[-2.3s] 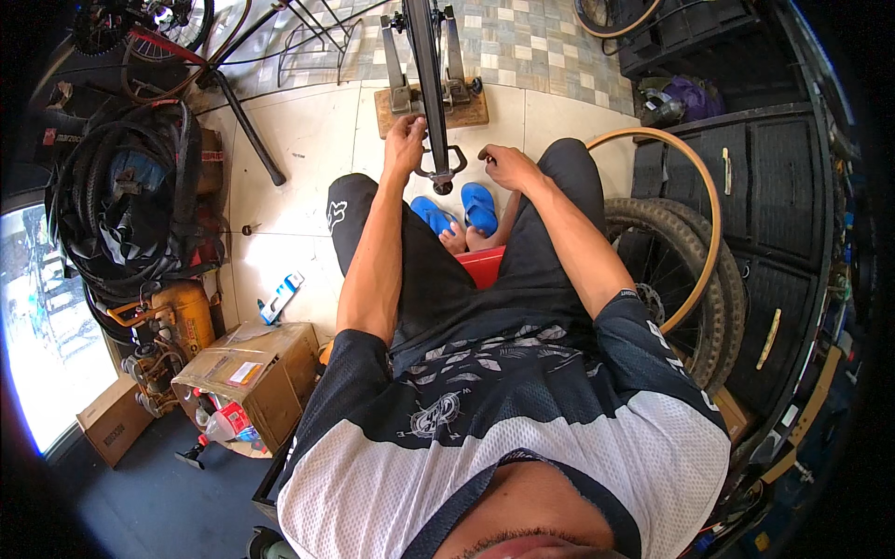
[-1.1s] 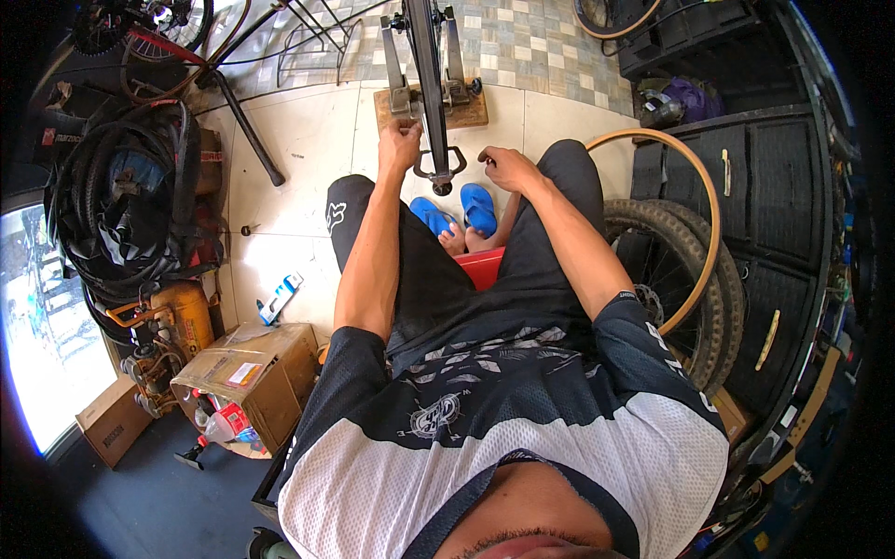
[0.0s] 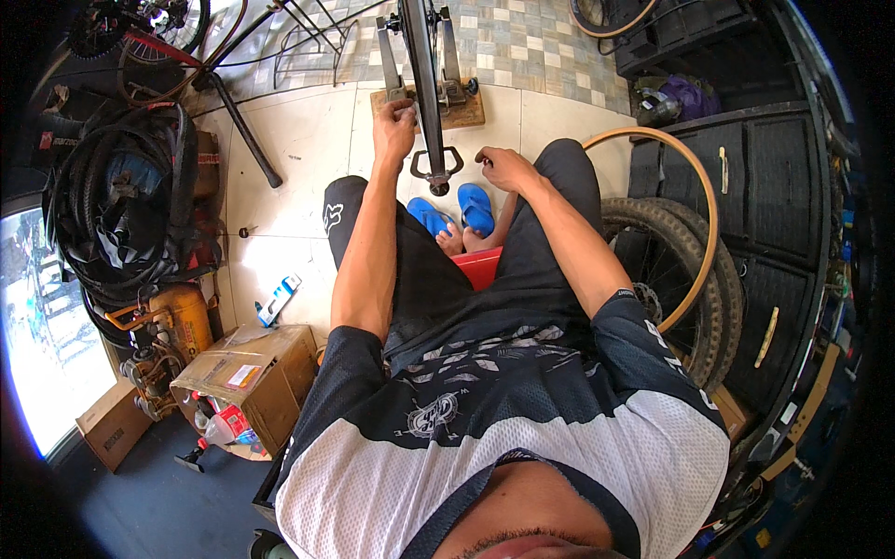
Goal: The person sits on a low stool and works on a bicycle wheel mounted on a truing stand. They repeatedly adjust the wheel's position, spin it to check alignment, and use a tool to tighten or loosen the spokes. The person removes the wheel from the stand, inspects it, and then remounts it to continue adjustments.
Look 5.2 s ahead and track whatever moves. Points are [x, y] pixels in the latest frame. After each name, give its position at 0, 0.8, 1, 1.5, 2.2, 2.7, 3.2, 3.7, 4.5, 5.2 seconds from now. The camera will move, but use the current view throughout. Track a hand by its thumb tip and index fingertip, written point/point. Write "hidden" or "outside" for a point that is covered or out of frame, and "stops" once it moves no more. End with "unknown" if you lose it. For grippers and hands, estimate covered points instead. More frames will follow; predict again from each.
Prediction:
black spoked bicycle wheel: [421, 49] [421, 49] [421, 49] [422, 49] [419, 48] [421, 49] [420, 47] [390, 27] [387, 32] [398, 30]
small red spoke wrench: hidden hidden hidden hidden hidden hidden [488, 150] [448, 140] [431, 143] [439, 142]
left hand: [412, 111]/[411, 105] [415, 111]/[415, 106] [416, 112]/[417, 107] [416, 114]/[417, 109] [405, 49]/[408, 28] [430, 112]/[438, 105] [423, 114]/[428, 111] [423, 125]/[418, 123] [424, 133]/[424, 140] [436, 137]/[426, 148]

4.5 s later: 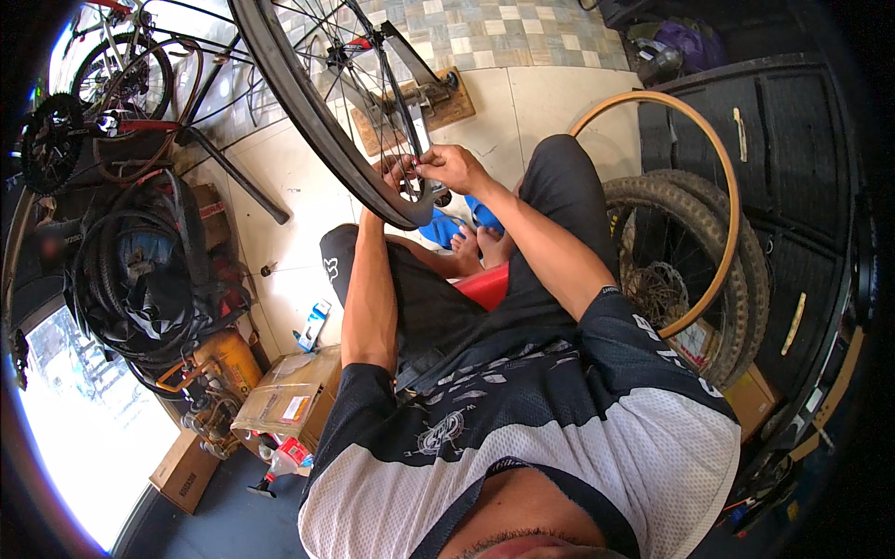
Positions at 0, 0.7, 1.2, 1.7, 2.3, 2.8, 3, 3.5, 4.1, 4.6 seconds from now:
black spoked bicycle wheel: [337, 57] [350, 49] [342, 54] [339, 53] [338, 54] [338, 55] [339, 54] [343, 53] [381, 63] [385, 61]
right hand: [419, 172]/[421, 168] [427, 167]/[423, 161] [420, 169]/[415, 166] [422, 155]/[432, 149] [420, 168]/[427, 166] [418, 174]/[421, 166] [419, 172]/[417, 166] [417, 166]/[413, 161] [421, 169]/[427, 163] [425, 164]/[421, 154]

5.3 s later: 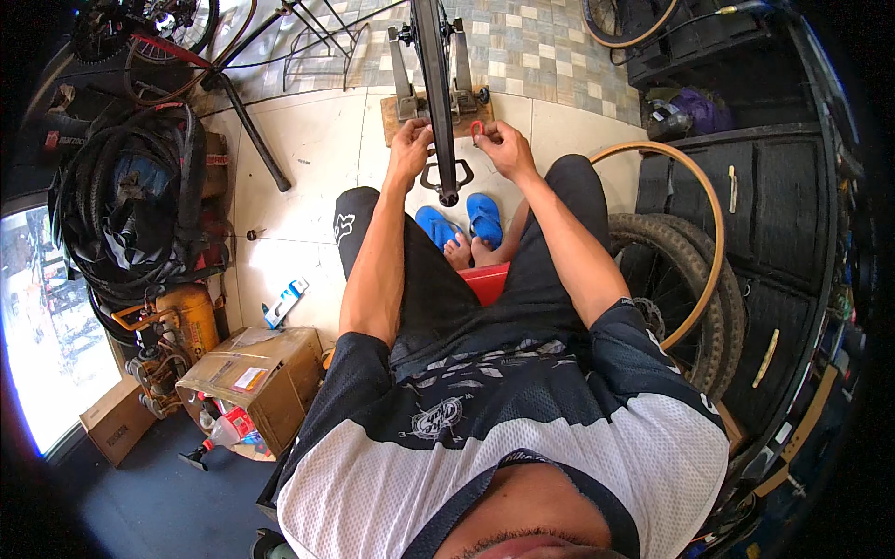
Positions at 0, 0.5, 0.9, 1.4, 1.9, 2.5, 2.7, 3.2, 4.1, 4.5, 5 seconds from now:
small red spoke wrench: [477, 129] [489, 141] [491, 143] [488, 144] [456, 150] hidden hidden hidden [461, 143] [471, 142] [480, 148]
left hand: [431, 126]/[433, 123] [427, 116]/[432, 122] [421, 82]/[426, 91] [411, 47]/[420, 39] [425, 126]/[422, 126] [442, 141]/[441, 137] [436, 142]/[438, 145] [440, 149]/[438, 154] [425, 119]/[425, 131] [432, 121]/[435, 123] [430, 126]/[434, 126]
right hand: [475, 137]/[482, 134] [487, 145]/[496, 146] [489, 147]/[497, 147] [484, 147]/[491, 148] [457, 154]/[460, 152] [448, 154]/[454, 154] [445, 156]/[446, 154] [449, 155]/[447, 150] [453, 145]/[456, 142] [474, 144]/[479, 140] [482, 149]/[487, 146]

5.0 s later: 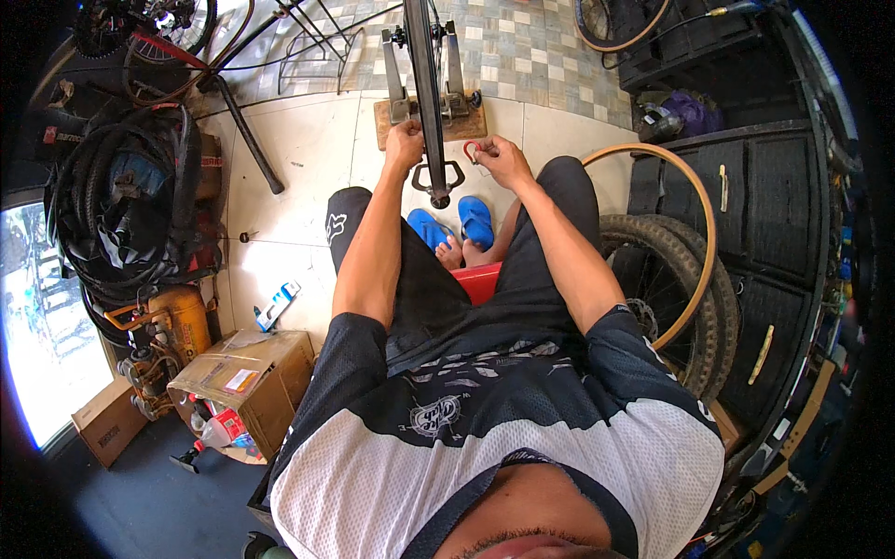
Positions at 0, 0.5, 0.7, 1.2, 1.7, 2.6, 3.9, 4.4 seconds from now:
left hand: [422, 129]/[427, 129] [429, 130]/[422, 135] [427, 112]/[424, 121] [402, 88]/[406, 102] [422, 99]/[423, 112] [403, 109]/[409, 122] stops

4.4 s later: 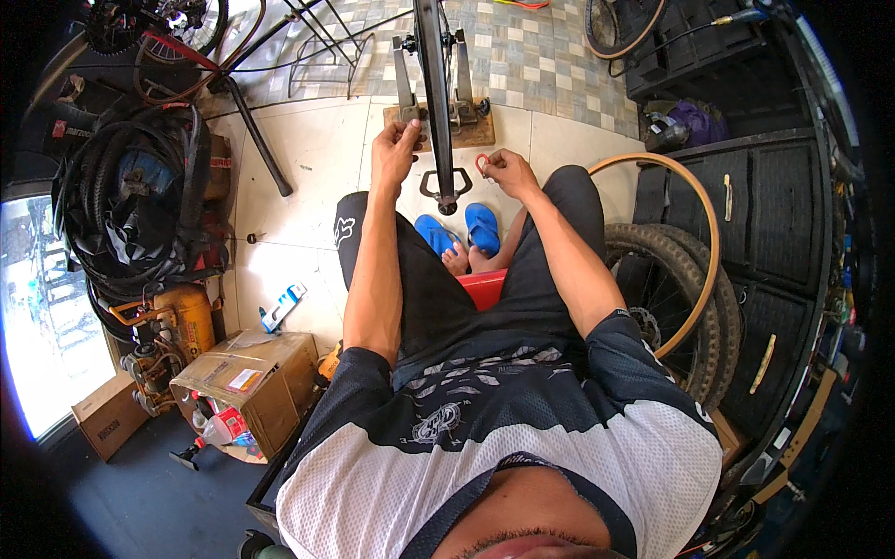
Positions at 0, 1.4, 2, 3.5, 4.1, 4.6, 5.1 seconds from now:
black spoked bicycle wheel: [434, 63] [435, 42] [421, 51] [313, 63] [258, 95] [246, 86] [228, 122]
small red spoke wrench: [482, 165] [763, 226] hidden hidden hidden hidden hidden
left hand: [415, 120]/[418, 132] [423, 60]/[387, 31] [400, 25]/[378, 4] [242, 79]/[234, 63] [195, 118]/[189, 104] [169, 128]/[170, 138] [129, 182]/[129, 196]
right hand: [483, 166]/[489, 165] [768, 225]/[768, 220] [818, 307]/[823, 306] [813, 234]/[830, 241] [737, 158]/[756, 143] [452, 108]/[459, 107] [386, 139]/[385, 159]

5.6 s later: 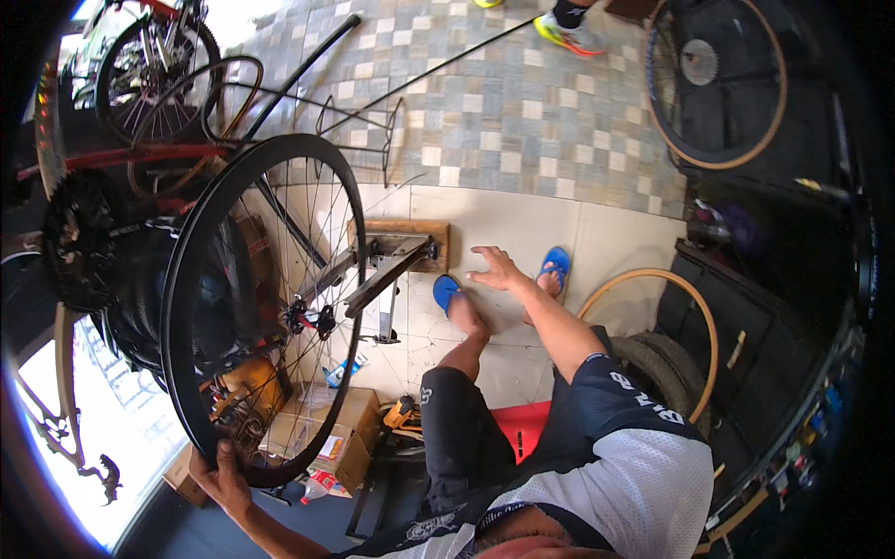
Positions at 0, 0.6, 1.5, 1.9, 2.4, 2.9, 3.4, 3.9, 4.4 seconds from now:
black spoked bicycle wheel: [277, 312] [197, 251] [535, 168] [528, 171] stops
right hand: [466, 278]/[473, 248] [543, 193]/[515, 162] [637, 146]/[632, 165] [617, 153]/[622, 170] [616, 155]/[620, 173] [617, 159]/[619, 178] [620, 178]/[617, 200] [623, 150]/[620, 169] [619, 153]/[616, 173]

